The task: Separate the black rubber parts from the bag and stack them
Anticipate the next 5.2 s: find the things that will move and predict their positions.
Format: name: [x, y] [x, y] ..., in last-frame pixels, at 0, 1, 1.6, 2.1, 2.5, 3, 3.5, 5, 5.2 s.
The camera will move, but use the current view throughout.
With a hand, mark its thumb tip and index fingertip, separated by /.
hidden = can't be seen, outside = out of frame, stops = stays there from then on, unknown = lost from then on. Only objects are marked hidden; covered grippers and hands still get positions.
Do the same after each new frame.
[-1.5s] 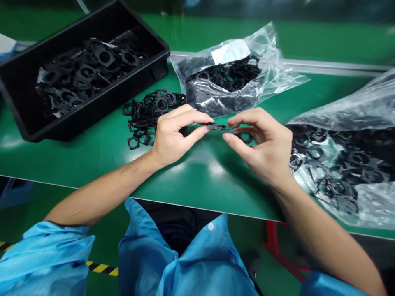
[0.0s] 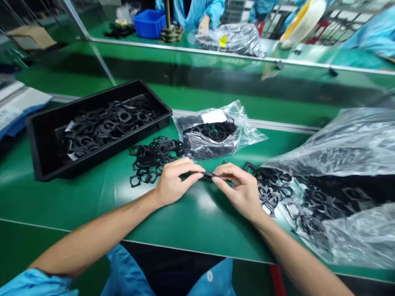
left hand: [203, 173]/[205, 173] [207, 175]/[201, 169] [208, 185]/[204, 178] [208, 173]/[203, 169] [207, 172]/[204, 168] [207, 173]/[202, 167] [207, 175]/[203, 169] [209, 189]/[207, 181] [208, 179]/[205, 174]
right hand: [213, 175]/[214, 176] [209, 178]/[213, 176] [210, 177]/[216, 179] [211, 174]/[217, 179] [212, 173]/[216, 177] [207, 183]/[208, 170] [208, 179]/[209, 179] [209, 179]/[212, 184] [211, 176]/[212, 180]

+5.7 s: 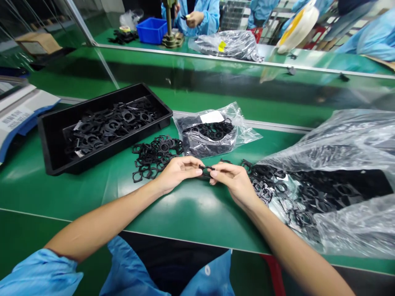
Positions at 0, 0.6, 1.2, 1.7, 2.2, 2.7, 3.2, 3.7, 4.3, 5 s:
black rubber ring part: [206, 172] [207, 171] [204, 175] [209, 171] [203, 170] [166, 115] hidden hidden hidden hidden
black rubber ring part: hidden hidden hidden hidden hidden hidden [222, 162] [215, 165] [216, 163] [207, 167]
left hand: [205, 171]/[202, 167] [205, 168]/[201, 165] [206, 175]/[198, 169] [202, 172]/[204, 171] [199, 169]/[199, 167] [165, 123]/[167, 123] [166, 137]/[169, 135] [170, 141]/[172, 143] [198, 160]/[202, 159] [202, 166]/[203, 167]
right hand: [210, 172]/[210, 172] [210, 171]/[210, 169] [207, 183]/[206, 172] [211, 172]/[209, 170] [244, 163]/[238, 160] [253, 157]/[247, 157] [223, 164]/[216, 163] [223, 165]/[214, 161] [218, 162]/[218, 157] [211, 169]/[215, 170]

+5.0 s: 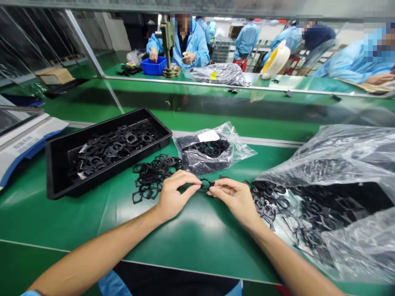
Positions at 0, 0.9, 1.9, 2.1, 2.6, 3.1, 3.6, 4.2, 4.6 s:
right hand: [209, 187]/[213, 187] [205, 189]/[207, 191] [208, 188]/[208, 192] [209, 189]/[208, 193] [208, 190]/[208, 194] [209, 190]/[207, 194] [208, 191]/[207, 194] [206, 190]/[211, 190] [210, 184]/[212, 183]

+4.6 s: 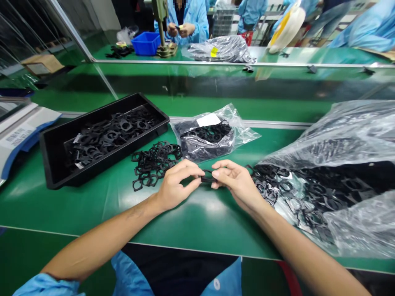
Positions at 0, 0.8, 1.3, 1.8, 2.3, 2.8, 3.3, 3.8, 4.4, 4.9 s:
black rubber ring part: [207, 177] [205, 173] [205, 174] [205, 176] [205, 174] [202, 177] [202, 173] [203, 174] [205, 177] [200, 182]
left hand: [200, 176]/[203, 174] [201, 173]/[199, 172] [204, 173]/[202, 171] [205, 175]/[200, 173] [203, 172]/[200, 170] [204, 175]/[204, 170] [203, 175]/[200, 169] [203, 174]/[198, 171] [205, 177]/[201, 172] [191, 187]/[192, 175]
right hand: [211, 169]/[213, 168] [208, 174]/[208, 173] [207, 174]/[210, 174] [207, 173]/[211, 174] [207, 173]/[209, 173] [205, 176]/[202, 173] [204, 175]/[206, 178] [203, 177]/[206, 179] [206, 181]/[207, 182] [203, 188]/[204, 188]

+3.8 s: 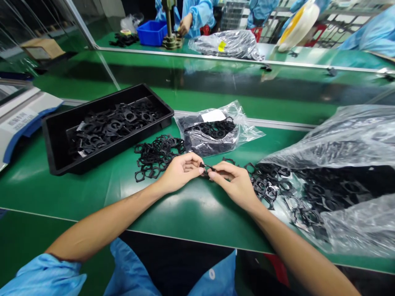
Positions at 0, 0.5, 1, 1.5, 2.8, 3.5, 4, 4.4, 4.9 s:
black rubber ring part: [207, 169] [209, 172] [202, 177] [209, 178] [210, 171] [208, 170] [207, 171] [209, 170] [200, 165]
left hand: [206, 169]/[201, 166] [209, 172]/[204, 167] [193, 182]/[195, 170] unknown
right hand: [207, 172]/[209, 174] [211, 175]/[211, 177] [206, 183]/[206, 183] [216, 183]/[209, 182] [212, 169]/[210, 167] [211, 168]/[210, 167] [209, 176]/[209, 164] [212, 170]/[214, 171] [229, 166]/[223, 167]

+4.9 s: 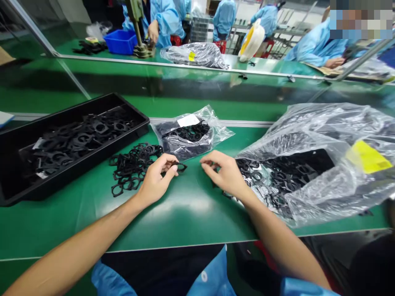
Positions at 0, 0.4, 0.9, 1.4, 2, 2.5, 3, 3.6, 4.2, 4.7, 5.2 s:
black rubber ring part: [179, 167] [181, 165] [85, 100] hidden hidden hidden hidden hidden hidden hidden hidden
black rubber ring part: hidden hidden hidden [194, 169] [191, 169] [192, 170] [192, 164] [190, 167] [187, 168] stops
left hand: [177, 166]/[178, 164] [177, 166]/[177, 166] [85, 106]/[86, 104] [137, 143]/[143, 141] [165, 148]/[171, 148] [163, 152]/[170, 151] [184, 169]/[185, 167] [184, 168]/[186, 167] [182, 165]/[183, 165] stops
right hand: [206, 164]/[200, 165] [215, 161]/[210, 161] [207, 154]/[207, 159] [195, 167]/[194, 172] [196, 167]/[186, 164] [193, 168]/[190, 168] [193, 160]/[199, 160] [191, 163]/[194, 161] [190, 166]/[193, 165] [189, 167]/[192, 168] [188, 167]/[193, 168]

